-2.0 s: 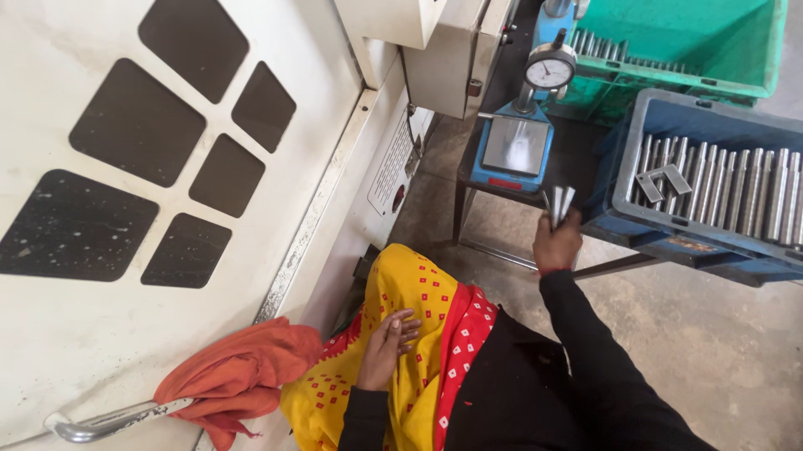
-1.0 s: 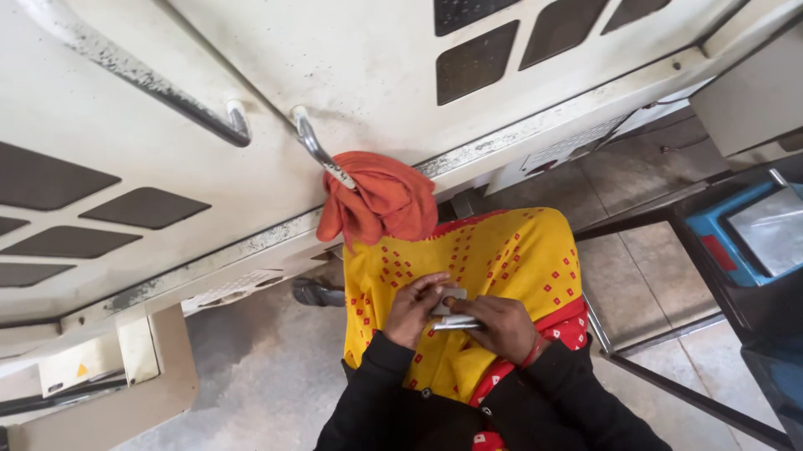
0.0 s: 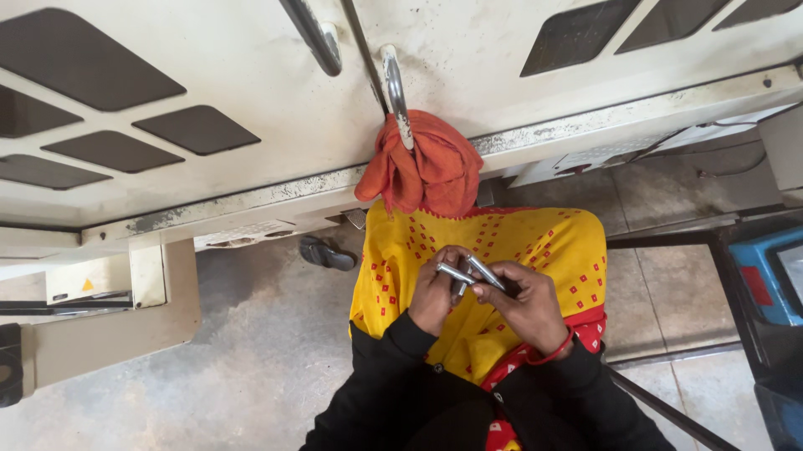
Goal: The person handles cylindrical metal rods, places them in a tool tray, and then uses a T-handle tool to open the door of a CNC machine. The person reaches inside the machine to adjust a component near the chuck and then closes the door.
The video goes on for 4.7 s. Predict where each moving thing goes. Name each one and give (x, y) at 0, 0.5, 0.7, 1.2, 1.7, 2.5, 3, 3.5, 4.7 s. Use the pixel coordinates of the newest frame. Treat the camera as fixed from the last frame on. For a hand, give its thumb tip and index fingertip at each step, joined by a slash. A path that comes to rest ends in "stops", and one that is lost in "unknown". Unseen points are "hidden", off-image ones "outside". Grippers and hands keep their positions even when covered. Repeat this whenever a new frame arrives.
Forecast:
pair of steel rods: (474, 274) (480, 276) (471, 277) (488, 287) (459, 272) (468, 292) (463, 284) (468, 294) (476, 274)
left hand: (452, 252)/(471, 259) (440, 251)/(458, 257) (442, 253)/(460, 258) (442, 251)/(460, 259) (439, 257)/(455, 262) (454, 258)/(468, 272) (442, 255)/(458, 265) (442, 252)/(457, 263) (433, 259)/(449, 267)
right hand: (477, 291)/(479, 278) (477, 292)/(484, 273) (476, 289)/(477, 273) (459, 294)/(471, 284) (470, 287)/(469, 260) (447, 314)/(458, 297) (464, 300)/(467, 291) (452, 303)/(467, 298) (461, 291)/(470, 269)

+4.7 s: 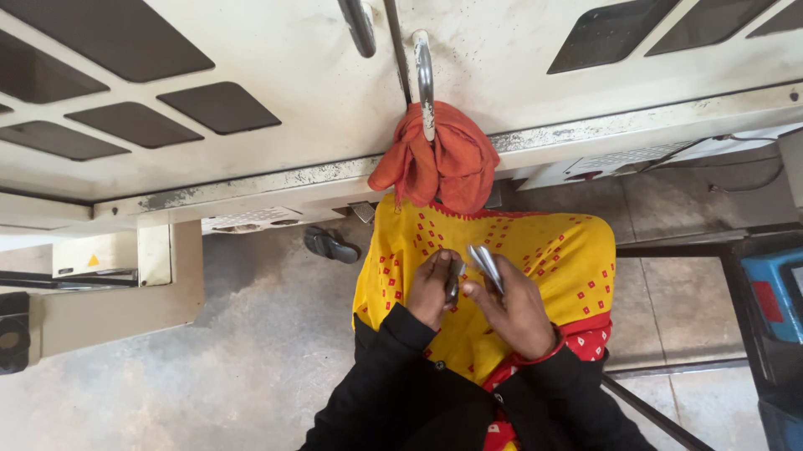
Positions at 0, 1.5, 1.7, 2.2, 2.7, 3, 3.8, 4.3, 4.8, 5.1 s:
pair of steel rods: (487, 269) outside outside outside outside outside hidden hidden hidden hidden
U-shaped metal gauge: (453, 277) (563, 287) (576, 296) (547, 287) (527, 284) (503, 273) (469, 242) (439, 257) (459, 275) (575, 371)
left hand: (443, 253)/(459, 262) (514, 247)/(519, 261) (526, 248)/(532, 263) (504, 248)/(509, 261) (491, 245)/(496, 258) (477, 235)/(482, 246) (464, 229)/(468, 237) (439, 224)/(445, 229) (434, 248)/(441, 245) (522, 315)/(533, 327)
right hand: (471, 285)/(481, 265) outside/(759, 440) outside outside outside outside outside outside outside (567, 425)/(581, 400)

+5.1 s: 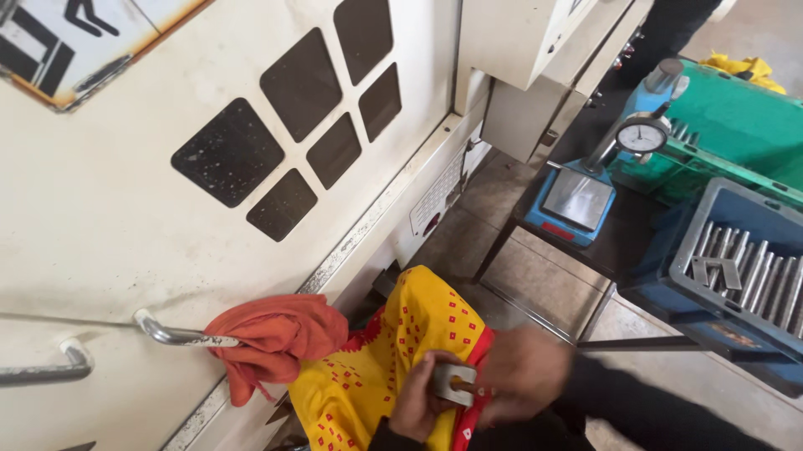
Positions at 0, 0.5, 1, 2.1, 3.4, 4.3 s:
U-shaped metal gauge: (453, 382) (451, 376) (562, 280) (611, 246) hidden hidden
single steel rod: hidden (420, 401) (405, 382) (353, 417) (262, 436) outside
single steel rod: hidden (427, 398) (413, 375) (358, 408) (267, 424) (249, 351)
left hand: (429, 363)/(446, 363) (423, 364)/(433, 368) (397, 346)/(408, 349) (340, 392)/(347, 387) (240, 414)/(256, 400) (134, 450)/(150, 419)
right hand: (503, 418)/(497, 390) (444, 374)/(443, 359) (571, 290)/(562, 285) (434, 315)/(432, 287) (347, 388)/(334, 372) (221, 363)/(209, 346)

